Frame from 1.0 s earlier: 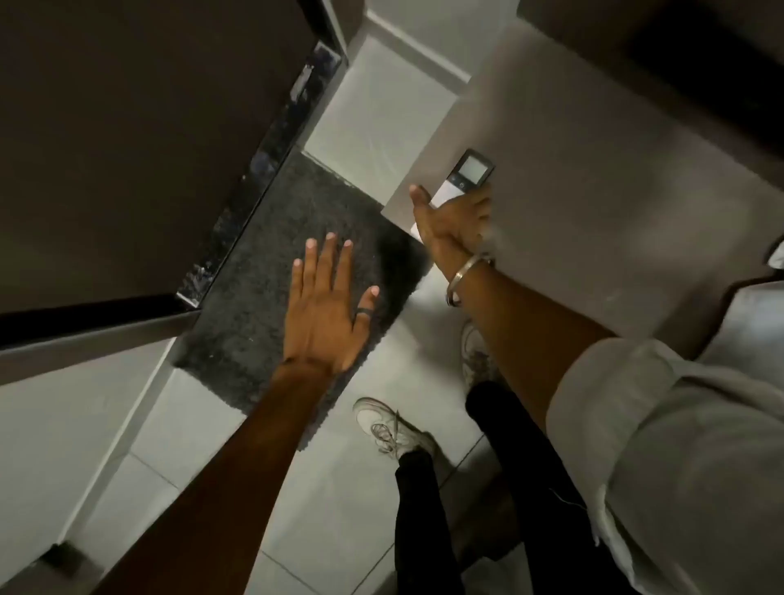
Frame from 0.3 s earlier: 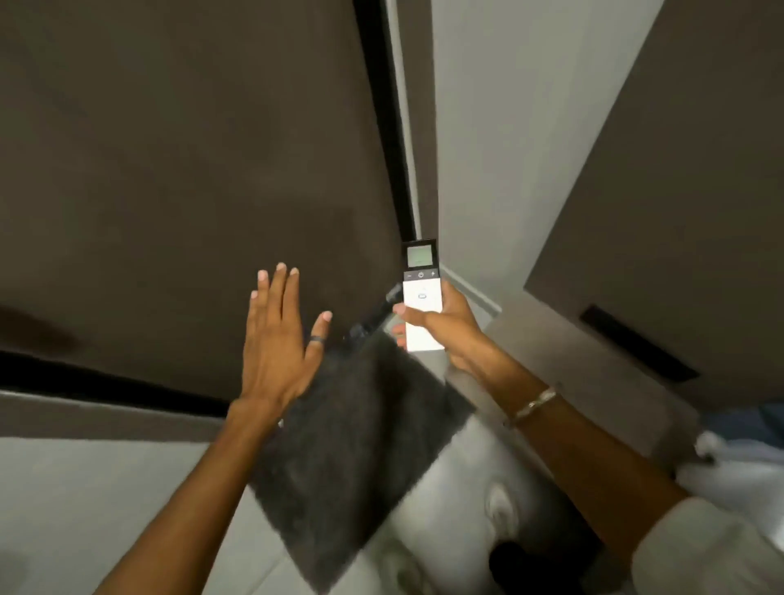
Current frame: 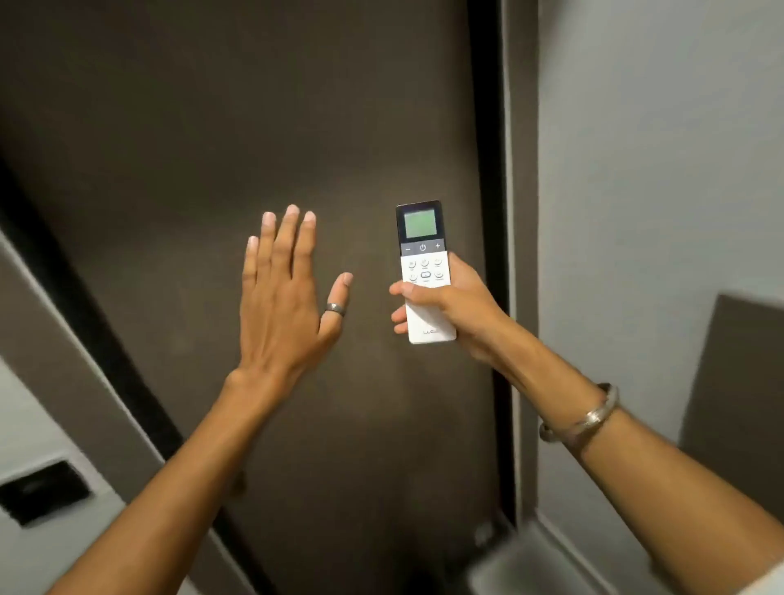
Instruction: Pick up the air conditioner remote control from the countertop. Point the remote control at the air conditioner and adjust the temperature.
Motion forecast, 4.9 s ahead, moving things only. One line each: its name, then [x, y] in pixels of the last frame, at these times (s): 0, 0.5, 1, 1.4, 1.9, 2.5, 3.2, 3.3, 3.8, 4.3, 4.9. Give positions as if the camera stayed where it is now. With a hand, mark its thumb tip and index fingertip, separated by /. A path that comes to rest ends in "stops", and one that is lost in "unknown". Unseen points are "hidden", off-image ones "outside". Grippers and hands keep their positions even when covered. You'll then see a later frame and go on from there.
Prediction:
white and black air conditioner remote: [425, 272] outside outside outside outside outside outside outside outside outside outside
left hand: [342, 275]/[304, 216] outside outside outside outside outside outside outside outside outside outside
right hand: [402, 290]/[412, 269] outside outside outside outside outside outside outside outside outside outside

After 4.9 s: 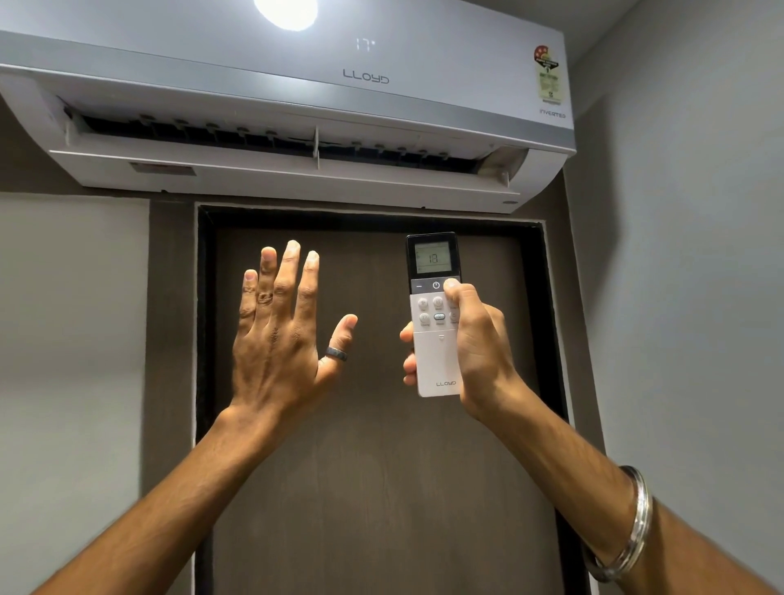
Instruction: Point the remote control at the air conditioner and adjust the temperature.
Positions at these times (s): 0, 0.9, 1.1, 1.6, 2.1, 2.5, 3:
white and black air conditioner remote: [437, 315] [442, 311] [445, 312] [447, 309] [453, 309] [459, 325] [548, 584]
left hand: [345, 315]/[303, 255] [355, 309]/[312, 249] [356, 309]/[313, 249] [357, 310]/[314, 249] [361, 311]/[320, 250] [373, 324]/[332, 262] outside/[449, 518]
right hand: [448, 282]/[416, 310] [452, 277]/[421, 306] [454, 279]/[422, 306] [457, 276]/[425, 303] [465, 278]/[431, 303] [418, 315]/[438, 318] [531, 590]/[564, 587]

